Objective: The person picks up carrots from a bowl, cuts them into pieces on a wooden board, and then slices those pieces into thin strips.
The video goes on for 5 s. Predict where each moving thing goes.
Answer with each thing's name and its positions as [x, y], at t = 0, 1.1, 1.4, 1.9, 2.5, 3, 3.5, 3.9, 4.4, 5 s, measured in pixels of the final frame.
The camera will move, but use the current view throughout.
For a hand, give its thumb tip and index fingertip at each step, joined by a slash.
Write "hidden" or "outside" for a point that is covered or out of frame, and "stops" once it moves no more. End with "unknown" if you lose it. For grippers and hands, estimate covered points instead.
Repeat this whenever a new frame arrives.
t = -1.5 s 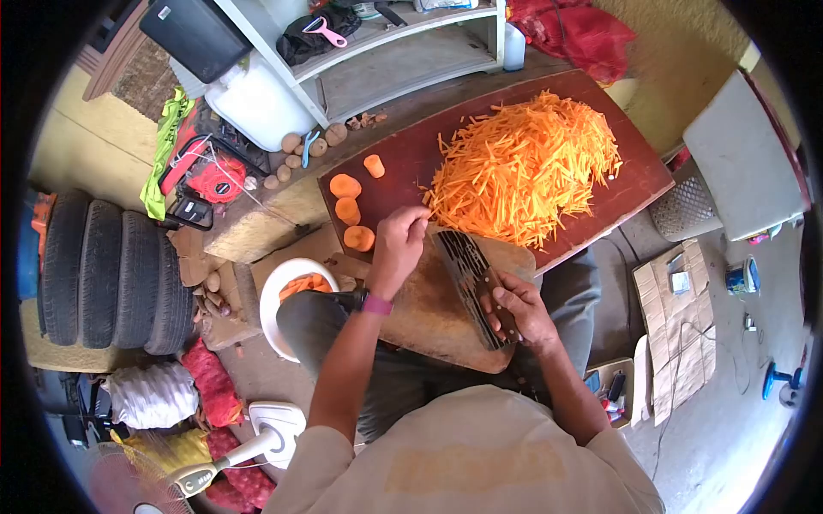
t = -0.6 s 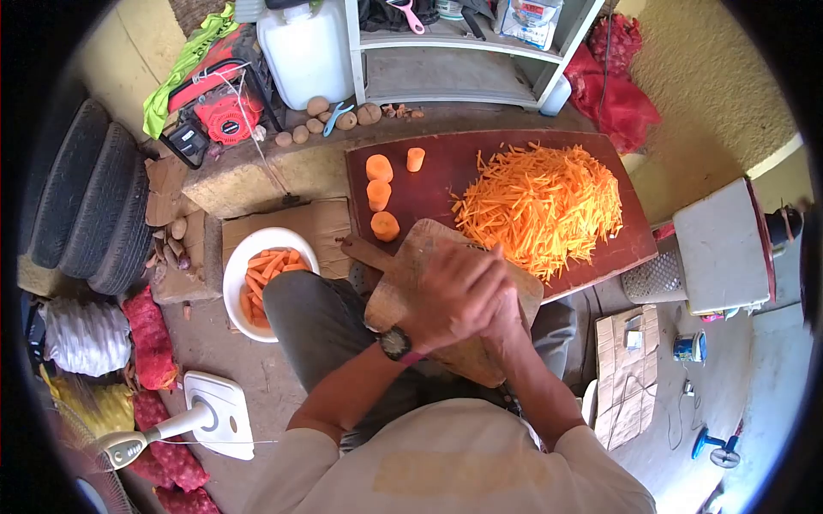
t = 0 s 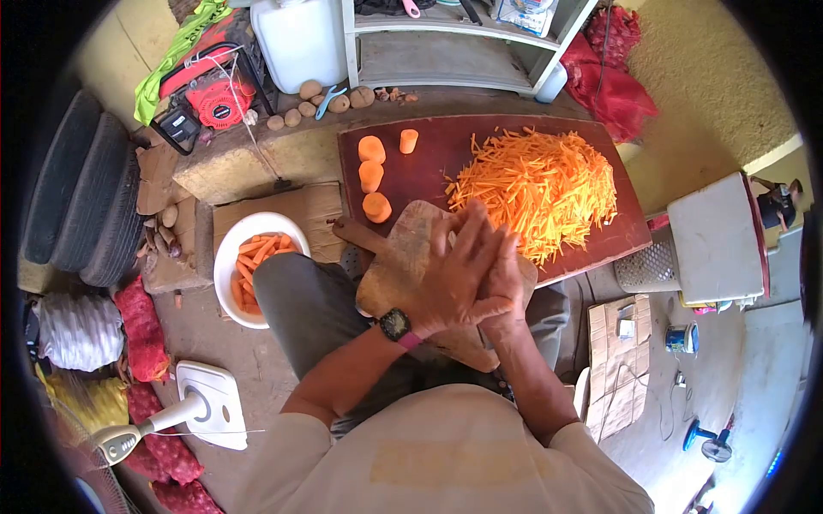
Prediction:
small carrot chunk: [408, 141] [408, 141] [408, 141] [408, 141] [408, 141] [408, 141] [417, 160] [431, 188] [451, 234] [450, 266]
left hand: [516, 316]/[506, 230] [474, 248]/[466, 243] [465, 248]/[461, 237] [466, 250]/[459, 244] [465, 254]/[460, 249] [462, 250]/[459, 244] [443, 232]/[435, 228] [441, 232]/[438, 226] [455, 245]/[454, 230] [451, 280]/[456, 262]
right hand: [525, 238]/[474, 208] [521, 125]/[528, 120] [525, 134]/[531, 126] [533, 122]/[533, 119] [519, 165]/[514, 162] [447, 184]/[439, 165] [418, 164]/[412, 143] [446, 249]/[436, 213] [502, 319]/[518, 277] [506, 324]/[507, 284]

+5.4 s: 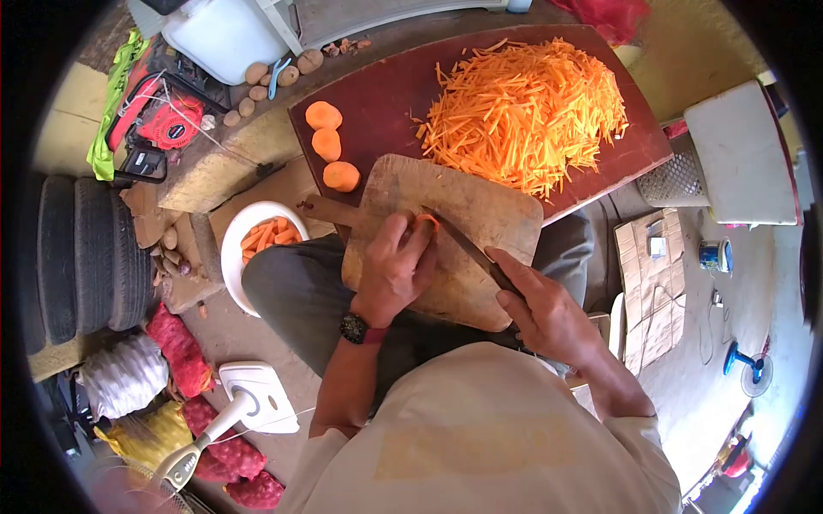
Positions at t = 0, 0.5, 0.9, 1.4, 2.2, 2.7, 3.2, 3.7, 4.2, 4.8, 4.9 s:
cleaver with wooden handle: [471, 249] [463, 240] [460, 232] [464, 244] [461, 244] [425, 219] [458, 245] [419, 218] [445, 237] [435, 228] [436, 229]
left hand: [429, 243]/[434, 221] [431, 241]/[432, 221] [430, 238]/[430, 219] [426, 244]/[434, 221] [423, 244]/[431, 225] [422, 241]/[427, 227] [414, 247]/[426, 227] [414, 247]/[422, 234] [408, 252]/[424, 228] stops
right hand: [501, 297]/[495, 249] [496, 283]/[484, 239] [486, 265]/[477, 221] [498, 289]/[489, 244] [491, 288]/[484, 242] [452, 262]/[443, 220] [488, 290]/[479, 246] [450, 265]/[439, 223] [474, 283]/[462, 235] [458, 269]/[448, 227] [461, 269]/[451, 227]

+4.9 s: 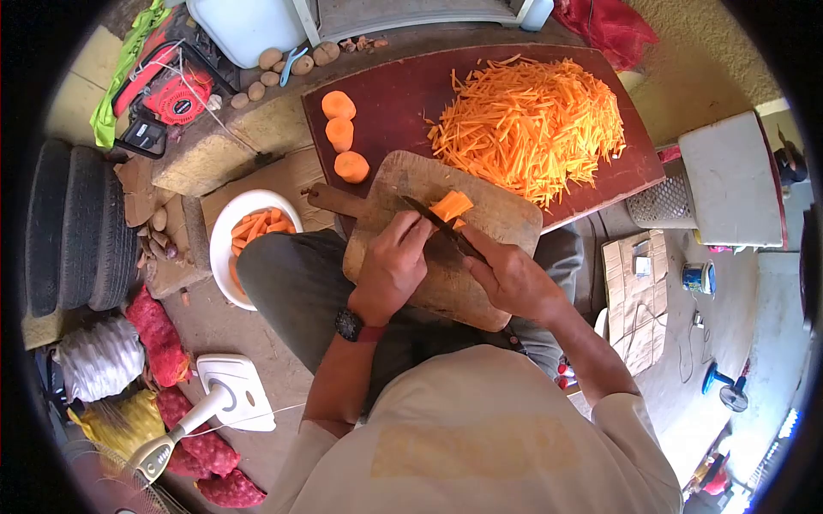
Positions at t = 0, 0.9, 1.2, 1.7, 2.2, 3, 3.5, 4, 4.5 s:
cleaver with wooden handle: [442, 226] [438, 222] [451, 228] [446, 231] [466, 213] [521, 271] [525, 240] [504, 257] [481, 214]
bunch of flat carrot slices: [451, 206] [451, 206] [451, 206] [451, 206] [435, 214] [453, 221] [458, 218] [452, 198] [424, 134]
left hand: [415, 242]/[430, 222] [413, 243]/[430, 223] [415, 246]/[429, 217] [418, 247]/[428, 221] [422, 230]/[421, 216] [451, 240]/[443, 198] [476, 250]/[462, 193] [458, 230]/[467, 191] [427, 155]/[437, 127]
right hand: [468, 265]/[461, 224] [464, 258]/[458, 222] [482, 269]/[475, 225] [476, 268]/[468, 230] [496, 253]/[489, 221] [546, 295]/[533, 274] [546, 260]/[535, 249] [530, 256]/[517, 261] [501, 212]/[494, 224]

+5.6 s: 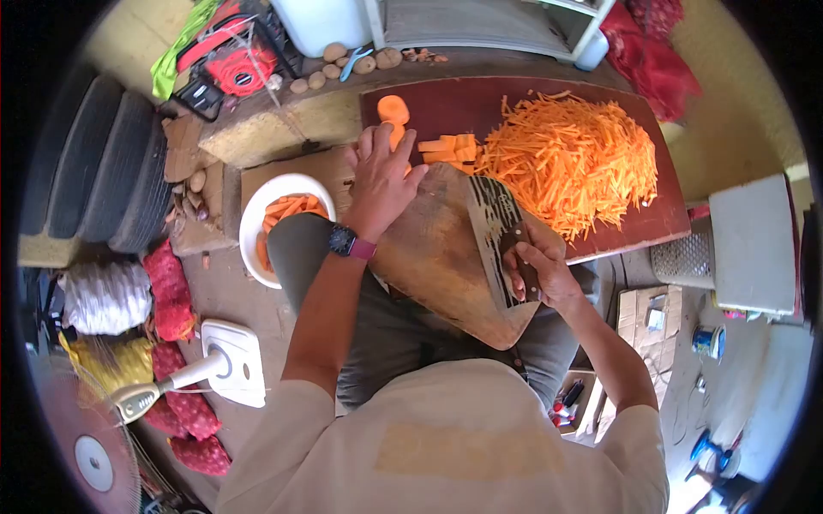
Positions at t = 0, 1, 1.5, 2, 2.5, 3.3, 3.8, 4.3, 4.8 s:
cleaver with wooden handle: [499, 236] [493, 235] [491, 238] [495, 241] [495, 242] [487, 259] [489, 263] [481, 255] [480, 253]
thick carrot chunk: [404, 170] [406, 172] [407, 173] [450, 227] [449, 226] [462, 239] stops
left hand: [423, 169]/[413, 133] [407, 180]/[405, 155] [404, 182]/[402, 149] [451, 237]/[453, 201] [453, 242]/[449, 213] [458, 255]/[464, 234] stops
right hand: [519, 244]/[511, 239] [521, 245]/[510, 222] [520, 248]/[509, 235] [522, 245]/[509, 228] [512, 254]/[504, 240] [504, 310]/[509, 265] [507, 313]/[510, 272] [495, 300]/[501, 260] [493, 297]/[498, 258]

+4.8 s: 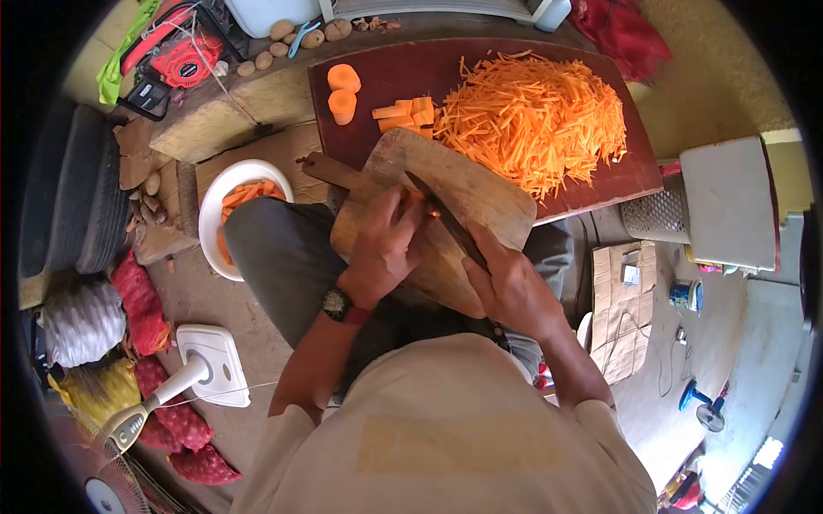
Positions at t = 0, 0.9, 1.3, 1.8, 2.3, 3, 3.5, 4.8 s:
cleaver with wooden handle: [447, 218] [498, 210] [506, 224] [461, 242] [458, 232] [444, 209] [453, 224] [428, 206]
left hand: [418, 224]/[428, 199] [441, 224]/[437, 203] [441, 223]/[442, 196] [421, 226]/[426, 203] [419, 226]/[428, 199] [422, 221]/[429, 200] [419, 225]/[425, 202] [413, 233]/[427, 206]
right hand: [466, 265]/[467, 222] [507, 248]/[514, 215] [516, 265]/[523, 236] [482, 293]/[481, 249] [481, 289]/[482, 245] [462, 254]/[460, 212] [480, 282]/[479, 239] [453, 253]/[452, 214]

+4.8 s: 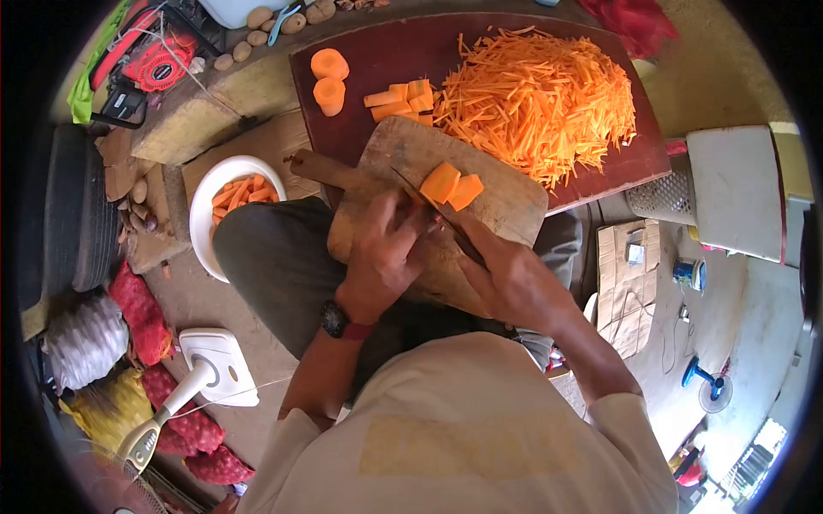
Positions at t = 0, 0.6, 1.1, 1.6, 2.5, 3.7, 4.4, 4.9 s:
cleaver with wooden handle: [435, 209] [454, 229] [426, 202] [448, 230] [443, 227] [440, 236] [432, 229] [433, 227]
left hand: [417, 236]/[433, 209] [415, 235]/[431, 204] [413, 230]/[429, 210] [407, 235]/[429, 209] [402, 236]/[423, 213] [400, 246]/[420, 214] [396, 238]/[415, 219] [399, 242]/[421, 211]
right hand: [464, 262]/[461, 218] [488, 284]/[484, 239] [450, 247]/[447, 205] [482, 285]/[475, 237] [474, 281]/[472, 233] [471, 291]/[465, 246] [445, 260]/[442, 221] [465, 284]/[463, 236]

